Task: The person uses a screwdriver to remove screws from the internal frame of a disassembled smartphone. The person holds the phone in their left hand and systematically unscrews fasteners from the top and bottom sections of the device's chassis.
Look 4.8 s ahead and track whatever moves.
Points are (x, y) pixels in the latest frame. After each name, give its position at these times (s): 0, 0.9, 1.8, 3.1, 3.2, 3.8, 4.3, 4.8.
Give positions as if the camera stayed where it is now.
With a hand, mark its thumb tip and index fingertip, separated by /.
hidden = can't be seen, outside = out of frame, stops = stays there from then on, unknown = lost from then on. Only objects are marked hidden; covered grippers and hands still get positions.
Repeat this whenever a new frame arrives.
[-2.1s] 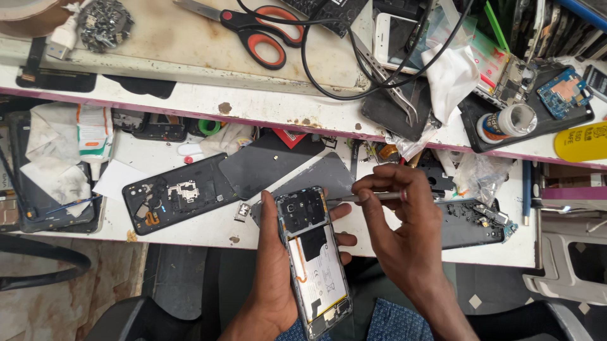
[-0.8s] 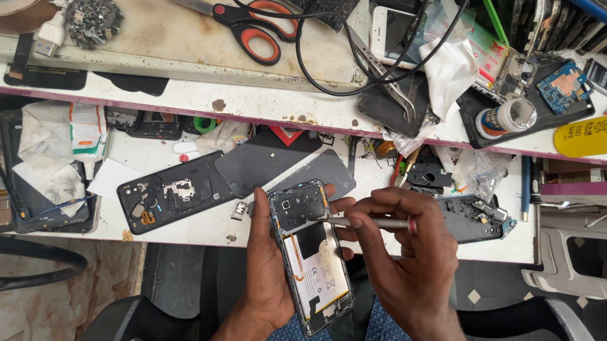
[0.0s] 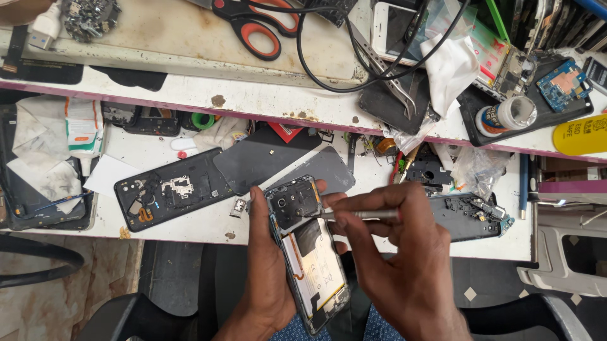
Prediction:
opened smartphone with exposed battery: (307, 256) (305, 260) (303, 260) (303, 260) (303, 260) (302, 260) (299, 258) (300, 246)
silver screwdriver with red cap: (360, 215) (362, 207) (362, 198) (361, 209) (363, 209) (365, 208) (381, 205) (357, 184)
left hand: (249, 195)/(322, 187) (245, 195)/(322, 193) (240, 191)/(323, 190) (242, 191)/(321, 191) (242, 190)/(324, 192) (241, 190)/(321, 190) (238, 190)/(318, 191) (241, 183)/(315, 183)
right hand: (347, 218)/(371, 202) (343, 212)/(372, 200) (343, 210)/(366, 184) (360, 226)/(368, 190) (351, 220)/(377, 180) (367, 221)/(376, 177) (369, 206)/(398, 168) (347, 185)/(364, 156)

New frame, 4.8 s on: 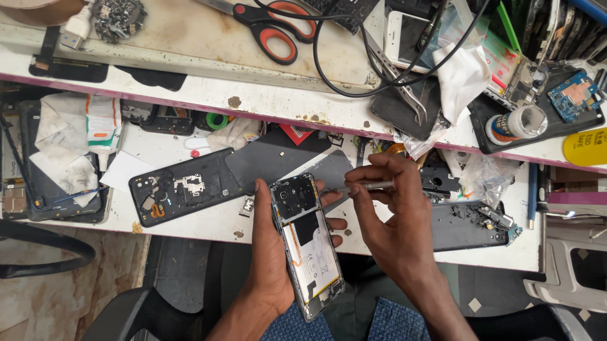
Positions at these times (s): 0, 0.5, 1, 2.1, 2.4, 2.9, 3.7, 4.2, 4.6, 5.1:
opened smartphone with exposed battery: (307, 246) (306, 242) (305, 243) (314, 252) (314, 256) (312, 259) (309, 259) (308, 258) (307, 256) (308, 244)
silver screwdriver with red cap: (365, 187) (364, 187) (372, 187) (360, 232) (353, 231) (345, 221) (352, 215) (352, 216) (375, 210) (368, 189)
left hand: (253, 183)/(324, 185) (255, 182)/(325, 186) (253, 181)/(320, 186) (265, 190)/(335, 190) (262, 190)/(331, 195) (262, 191)/(332, 197) (260, 189)/(325, 198) (259, 187)/(324, 197) (255, 187)/(324, 194) (254, 182)/(329, 185)
right hand: (355, 188)/(373, 160) (354, 190)/(368, 162) (367, 191)/(382, 163) (339, 229)/(376, 217) (337, 231)/(369, 222) (343, 234)/(370, 216) (349, 223)/(372, 175) (344, 223)/(371, 182) (365, 212)/(395, 177) (360, 189)/(380, 165)

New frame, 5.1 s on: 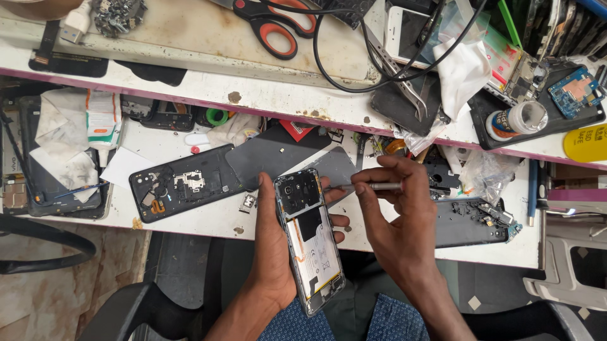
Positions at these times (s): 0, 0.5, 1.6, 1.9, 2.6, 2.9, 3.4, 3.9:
opened smartphone with exposed battery: (309, 242) (309, 238) (325, 252) (328, 261) stops
silver screwdriver with red cap: (370, 187) (376, 186) (368, 219) (364, 215) (359, 201) (365, 202) (368, 206) (387, 208)
left hand: (255, 178)/(330, 182) (262, 177)/(327, 184) (280, 186)/(348, 188) (286, 191)/(350, 195) (277, 190)/(349, 202) (277, 185)/(352, 207) (279, 192)/(347, 201) (281, 187)/(354, 205)
right hand: (362, 187)/(382, 162) (368, 186)/(393, 161) (345, 211)/(383, 206) (340, 218)/(373, 204) (350, 226)/(372, 195) (355, 218)/(376, 192) (353, 219)/(382, 173) (378, 201)/(394, 170)

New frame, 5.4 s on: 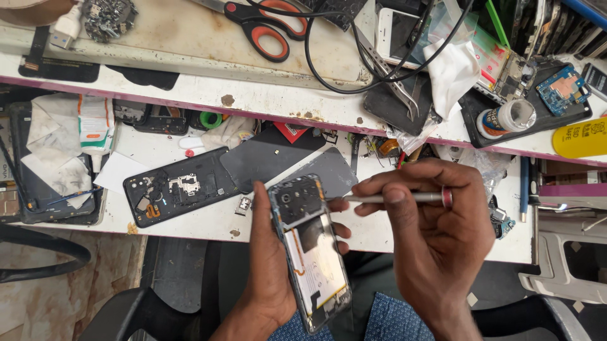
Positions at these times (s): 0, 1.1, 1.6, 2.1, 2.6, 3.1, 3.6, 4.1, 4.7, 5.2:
opened smartphone with exposed battery: (311, 253) (309, 240) (325, 255) (325, 255) (322, 261) (317, 259) (316, 259) (321, 263) (322, 262) (306, 246)
silver screwdriver with red cap: (395, 198) (385, 183) (378, 197) (375, 208) (355, 193) (346, 181) (355, 176) (376, 181) (389, 186) (393, 181)
left hand: (250, 190)/(324, 190) (259, 179)/(326, 178) (278, 188)/(358, 204) (279, 190)/(346, 206) (281, 188)/(344, 212) (272, 183)/(340, 196) (276, 180)/(347, 195) (283, 184)/(352, 193) (282, 182)/(355, 196) (244, 180)/(325, 183)
right hand: (398, 186)/(411, 171) (387, 171)/(398, 155) (372, 194)/(394, 175) (359, 196)/(392, 181) (335, 207)/(354, 184) (345, 196)/(362, 178) (342, 198)/(369, 160) (368, 182)/(389, 134) (375, 185)/(413, 152) (385, 176)/(416, 153)

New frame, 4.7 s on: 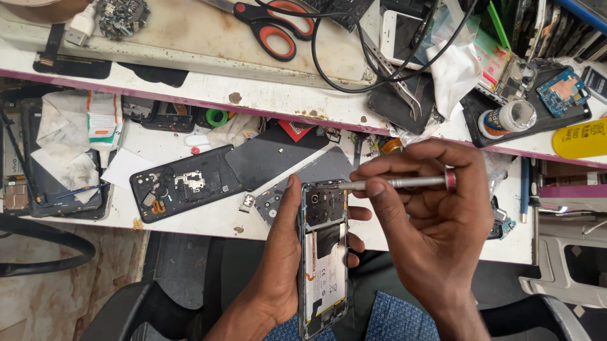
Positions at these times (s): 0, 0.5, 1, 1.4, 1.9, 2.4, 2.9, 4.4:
opened smartphone with exposed battery: (324, 258) (309, 242) (311, 240) (309, 238) (315, 243) (322, 252) stops
silver screwdriver with red cap: (391, 183) (394, 179) (369, 182) (371, 180) (409, 218) (407, 215) (438, 211) (424, 200)
left hand: (286, 179)/(357, 195) (248, 177)/(327, 182) (264, 178)/(329, 181) (261, 177)/(322, 178) (260, 177)/(343, 180) (271, 179)/(359, 182) stops
right hand: (377, 182)/(414, 150) (387, 174)/(416, 151) (354, 184)/(372, 160) (364, 180)/(384, 157) (406, 207)/(436, 189) (396, 209)/(437, 191) (429, 196)/(474, 192) (409, 197)/(455, 179)

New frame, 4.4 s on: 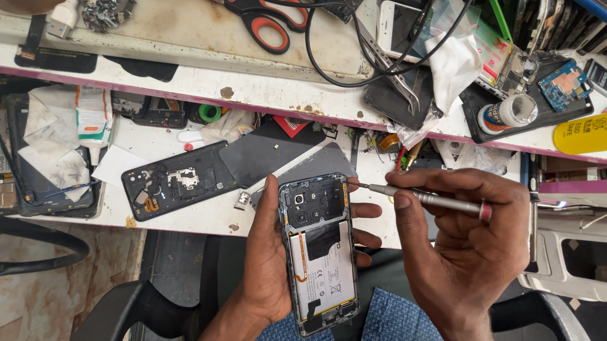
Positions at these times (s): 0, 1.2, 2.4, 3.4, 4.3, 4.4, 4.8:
opened smartphone with exposed battery: (319, 253) (314, 250) (317, 252) (301, 247) (310, 251) (315, 254) (321, 262)
silver screwdriver with red cap: (422, 198) (402, 180) (404, 181) (424, 190) (437, 185) (451, 199) (433, 206)
thin flat metal pry tool: hidden hidden hidden hidden (398, 186) (395, 188) (367, 185)
left hand: (264, 178)/(357, 181) (265, 180)/(346, 186) (266, 180)/(348, 186) (247, 175)/(322, 181) (259, 173)/(341, 182) (262, 176)/(348, 186) (270, 180)/(363, 192)
right hand: (406, 194)/(454, 176) (393, 174)/(425, 152) (395, 175)/(430, 154) (403, 187)/(410, 185) (413, 179)/(425, 171) (409, 186)/(409, 175) (386, 185)/(388, 173)

